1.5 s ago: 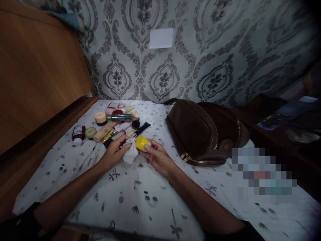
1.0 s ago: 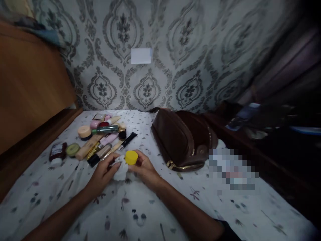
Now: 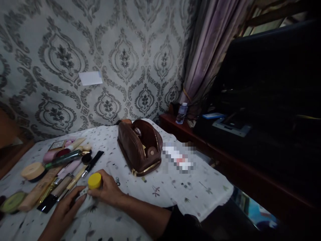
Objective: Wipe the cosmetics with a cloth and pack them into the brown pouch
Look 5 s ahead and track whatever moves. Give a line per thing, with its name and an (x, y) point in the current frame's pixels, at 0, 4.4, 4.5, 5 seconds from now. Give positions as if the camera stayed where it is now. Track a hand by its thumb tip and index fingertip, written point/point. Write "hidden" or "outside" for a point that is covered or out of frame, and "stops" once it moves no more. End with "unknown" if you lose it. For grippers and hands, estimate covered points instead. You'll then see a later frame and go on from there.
small yellow-lidded jar: (95, 181) (147, 149) (145, 150) (136, 154)
right hand: (80, 197)/(93, 181) (155, 158)/(146, 154) (153, 157)/(144, 152) (105, 169)/(97, 171)

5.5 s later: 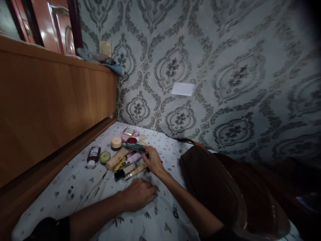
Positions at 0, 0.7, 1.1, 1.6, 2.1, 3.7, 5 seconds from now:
white wiping cloth: hidden hidden (155, 186) (148, 185) (144, 180) hidden hidden
green bottle: (133, 147) (134, 150) (153, 158) (160, 171) (156, 172) (143, 163) (144, 152)
square gold and black compact: (129, 131) (129, 131) (129, 131) (129, 131) (129, 131) (128, 130) (161, 188)
left hand: (155, 195)/(151, 195) (155, 196)/(151, 195) (149, 209)/(152, 196) (145, 192)/(149, 185) (145, 185)/(146, 175) (147, 187)/(151, 181) (138, 152)/(140, 148)
right hand: (144, 155)/(142, 148) (139, 156)/(140, 151) (154, 165)/(153, 165) (160, 182)/(157, 175) (159, 183)/(154, 178) (127, 135)/(129, 130) (167, 182)/(157, 185)

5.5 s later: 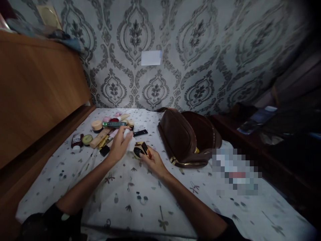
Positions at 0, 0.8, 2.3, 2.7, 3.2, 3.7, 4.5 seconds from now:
white wiping cloth: (127, 135) (132, 152) (133, 146) (134, 150) (136, 146) (143, 153) (139, 151)
square gold and black compact: (141, 149) (143, 151) (143, 151) (148, 147) (144, 152) (145, 159) (147, 145)
left hand: (131, 132)/(131, 131) (132, 143)/(133, 143) (133, 144)/(136, 139) (136, 145)/(137, 141) (134, 148)/(139, 140) (137, 153)/(148, 148) (135, 152)/(141, 148)
right hand: (140, 153)/(140, 152) (139, 156)/(141, 147) (141, 160)/(140, 146) (144, 152)/(147, 144) (149, 146)/(144, 145) (149, 146)/(143, 147) (153, 144)/(150, 141)

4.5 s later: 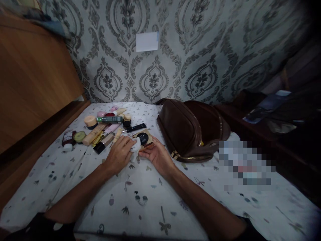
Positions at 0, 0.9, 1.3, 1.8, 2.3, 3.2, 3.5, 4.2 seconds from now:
white wiping cloth: (135, 147) (130, 141) (133, 143) (130, 140) (131, 143) (140, 145) (135, 144) (139, 145)
square gold and black compact: (143, 139) (143, 142) (144, 142) (142, 142) (144, 144) (145, 138) (144, 140) (145, 146)
left hand: (131, 147)/(138, 143) (130, 140)/(133, 132) (130, 144)/(137, 136) (128, 140)/(133, 132) (130, 141)/(135, 135) (132, 149)/(144, 139) (129, 145)/(138, 135) (132, 148)/(143, 137)
right hand: (151, 138)/(148, 135) (150, 139)/(145, 139) (148, 141)/(146, 140) (146, 144)/(144, 143) (149, 140)/(147, 137) (148, 142)/(150, 136) (146, 143)/(148, 135) (149, 140)/(142, 140)

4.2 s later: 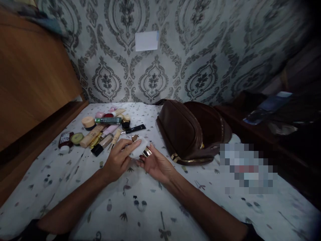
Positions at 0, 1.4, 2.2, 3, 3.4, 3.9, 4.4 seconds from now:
square gold and black compact: (144, 149) (148, 139) (143, 147) (154, 143) (153, 141) (148, 144) (146, 148)
left hand: (131, 151)/(142, 140) (132, 151)/(141, 143) (128, 148)/(137, 136) (134, 155)/(145, 141) (131, 151)/(142, 140) (136, 151)/(135, 151) (135, 149)/(138, 138)
right hand: (148, 143)/(141, 143) (154, 140)/(147, 139) (147, 151)/(143, 140) (144, 144)/(148, 142) (159, 133)/(149, 139) (156, 136)/(148, 141) (150, 140)/(143, 138)

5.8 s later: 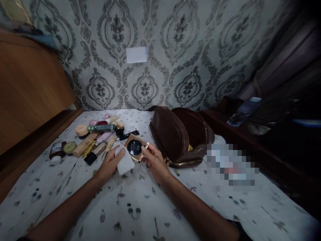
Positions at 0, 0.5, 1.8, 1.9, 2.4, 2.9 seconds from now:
white wiping cloth: (124, 161) (121, 156) (129, 158) (125, 154) (120, 158) (124, 157)
square gold and black compact: (135, 147) (128, 149) (135, 153) (133, 151) (128, 162) (134, 152)
left hand: (126, 148)/(129, 148) (118, 144)/(120, 144) (127, 163)/(131, 148) (125, 158)/(128, 147) (123, 150)/(123, 154) (124, 149)/(125, 148)
right hand: (141, 146)/(138, 142) (136, 154)/(133, 141) (138, 150)/(136, 148) (137, 151)/(136, 147) (133, 156)/(133, 153) (138, 151)/(141, 150)

